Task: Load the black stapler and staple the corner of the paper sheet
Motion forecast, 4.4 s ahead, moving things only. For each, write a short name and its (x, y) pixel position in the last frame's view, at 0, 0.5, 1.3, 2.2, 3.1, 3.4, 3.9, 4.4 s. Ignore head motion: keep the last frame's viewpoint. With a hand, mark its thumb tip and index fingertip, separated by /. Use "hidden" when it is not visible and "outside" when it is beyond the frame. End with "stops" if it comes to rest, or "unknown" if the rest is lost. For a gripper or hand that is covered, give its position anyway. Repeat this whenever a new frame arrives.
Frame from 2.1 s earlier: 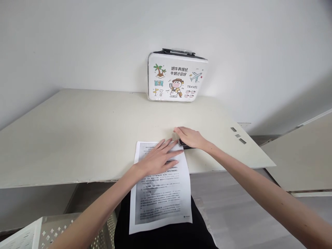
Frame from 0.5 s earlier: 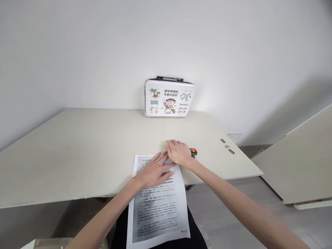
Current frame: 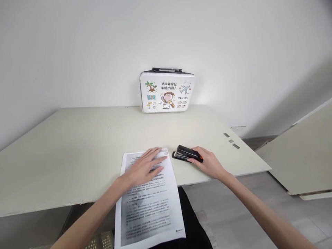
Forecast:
black stapler: (187, 154) (206, 146) (212, 142) (212, 141) (195, 131) (167, 130) (158, 133) (157, 132)
printed paper sheet: (148, 197) (159, 173) (176, 140) (210, 135) (208, 142) stops
left hand: (163, 169)/(168, 159) (171, 151)/(173, 144) (169, 152)/(170, 139) (196, 148)/(194, 139) (180, 142)/(181, 136) (146, 129)/(148, 130) (142, 127)/(145, 128) (129, 124)/(132, 124)
right hand: (190, 158)/(189, 153) (209, 145)/(206, 146) (215, 142)/(210, 144) (214, 142)/(211, 142) (198, 132)/(197, 133) (169, 131)/(169, 129) (164, 129)/(161, 130) (166, 127)/(162, 127)

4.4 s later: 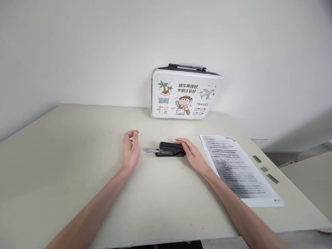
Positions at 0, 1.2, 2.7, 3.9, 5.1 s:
black stapler: (171, 149) (168, 151) (168, 143) (143, 126) (143, 126)
single staple strip: hidden (152, 151) (141, 150) hidden (275, 167)
left hand: (135, 133)/(138, 133) (146, 142)/(155, 144) (143, 141)/(140, 146) (144, 139)/(152, 141) (151, 138)/(155, 139)
right hand: (183, 143)/(176, 141) (180, 156)/(169, 157) (171, 146)/(172, 142) (149, 154)/(145, 151) (285, 170)/(280, 166)

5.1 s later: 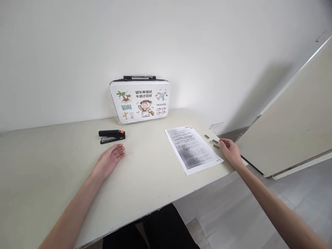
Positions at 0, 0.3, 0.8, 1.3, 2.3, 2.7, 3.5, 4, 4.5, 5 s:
printed paper sheet: (191, 147) (191, 147) (190, 147) (152, 170) (123, 185) (124, 187) (121, 186) (119, 183) stops
bunch of staple strips: (211, 142) (211, 142) (211, 142) (211, 142) (209, 140) (179, 132) (132, 138) (134, 141) stops
left hand: (118, 146)/(122, 145) (121, 146)/(125, 147) (128, 148)/(130, 151) (132, 154)/(131, 148) (123, 164)/(113, 153) (125, 165)/(117, 154) (125, 166)/(117, 156) (125, 166)/(116, 156) stops
right hand: (220, 142)/(220, 141) (217, 151)/(221, 146) (206, 162)/(202, 152) (167, 188)/(163, 173) (204, 141)/(210, 136) (177, 132)/(175, 130) (133, 132)/(129, 134) (131, 132)/(128, 134) (131, 135)/(130, 135) (147, 136)/(147, 136)

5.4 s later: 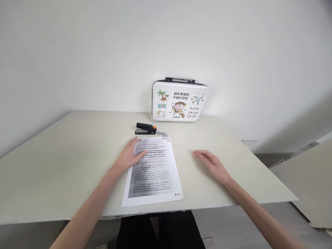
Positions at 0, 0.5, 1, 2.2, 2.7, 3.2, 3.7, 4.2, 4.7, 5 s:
black stapler: (146, 129) (146, 129) (146, 129) (146, 129) (147, 127) (182, 154) (206, 166) stops
left hand: (146, 151)/(141, 140) (144, 150)/(139, 142) (143, 181)/(145, 158) (141, 141)/(141, 135) (148, 126)/(145, 125) (181, 154)/(177, 149) (204, 171)/(202, 161) (180, 165)/(183, 156) (161, 132)/(160, 130) (185, 163)/(185, 157)
right hand: (200, 155)/(195, 155) (206, 166)/(201, 165) (207, 166)/(200, 166) (208, 166)/(202, 167) (208, 164)/(201, 164) (215, 160)/(206, 161) (220, 158)/(211, 157) stops

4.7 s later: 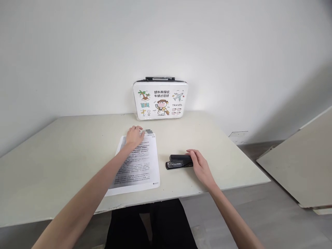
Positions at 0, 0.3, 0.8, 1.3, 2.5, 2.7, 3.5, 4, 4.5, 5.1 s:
single staple strip: hidden hidden hidden (142, 132) (151, 152) (152, 154) (162, 162) hidden hidden hidden
left hand: (144, 132)/(143, 130) (163, 158)/(164, 153) (166, 166)/(165, 164) (146, 135)/(143, 132) (154, 154)/(156, 152) (153, 155)/(157, 154) (166, 164)/(165, 163) (160, 166)/(161, 164) (172, 164)/(169, 161) (165, 157)/(163, 150)
right hand: (192, 152)/(187, 152) (193, 152)/(187, 153) (181, 162)/(182, 157) stops

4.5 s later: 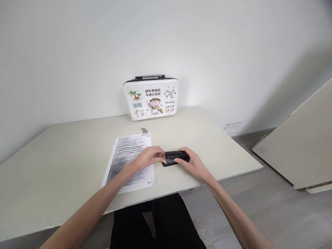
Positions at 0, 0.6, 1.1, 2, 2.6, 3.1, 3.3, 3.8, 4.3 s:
printed paper sheet: (130, 163) (130, 163) (125, 170) (127, 193) (125, 202) (131, 207) (135, 209) (143, 213) (140, 220)
left hand: (168, 161)/(165, 159) (160, 155)/(159, 149) (131, 142)/(129, 138) (141, 148)/(140, 148) (143, 153)/(142, 154) (148, 155)/(146, 155) (150, 157)/(149, 157) (153, 162)/(156, 161) (164, 182)/(171, 171)
right hand: (177, 158)/(178, 154) (176, 158)/(178, 154) (176, 158)/(177, 154) (175, 160)/(177, 156) (176, 160)/(177, 156) (176, 160)/(178, 157) (176, 160)/(178, 157) (176, 160)/(178, 156) (167, 143)/(168, 151)

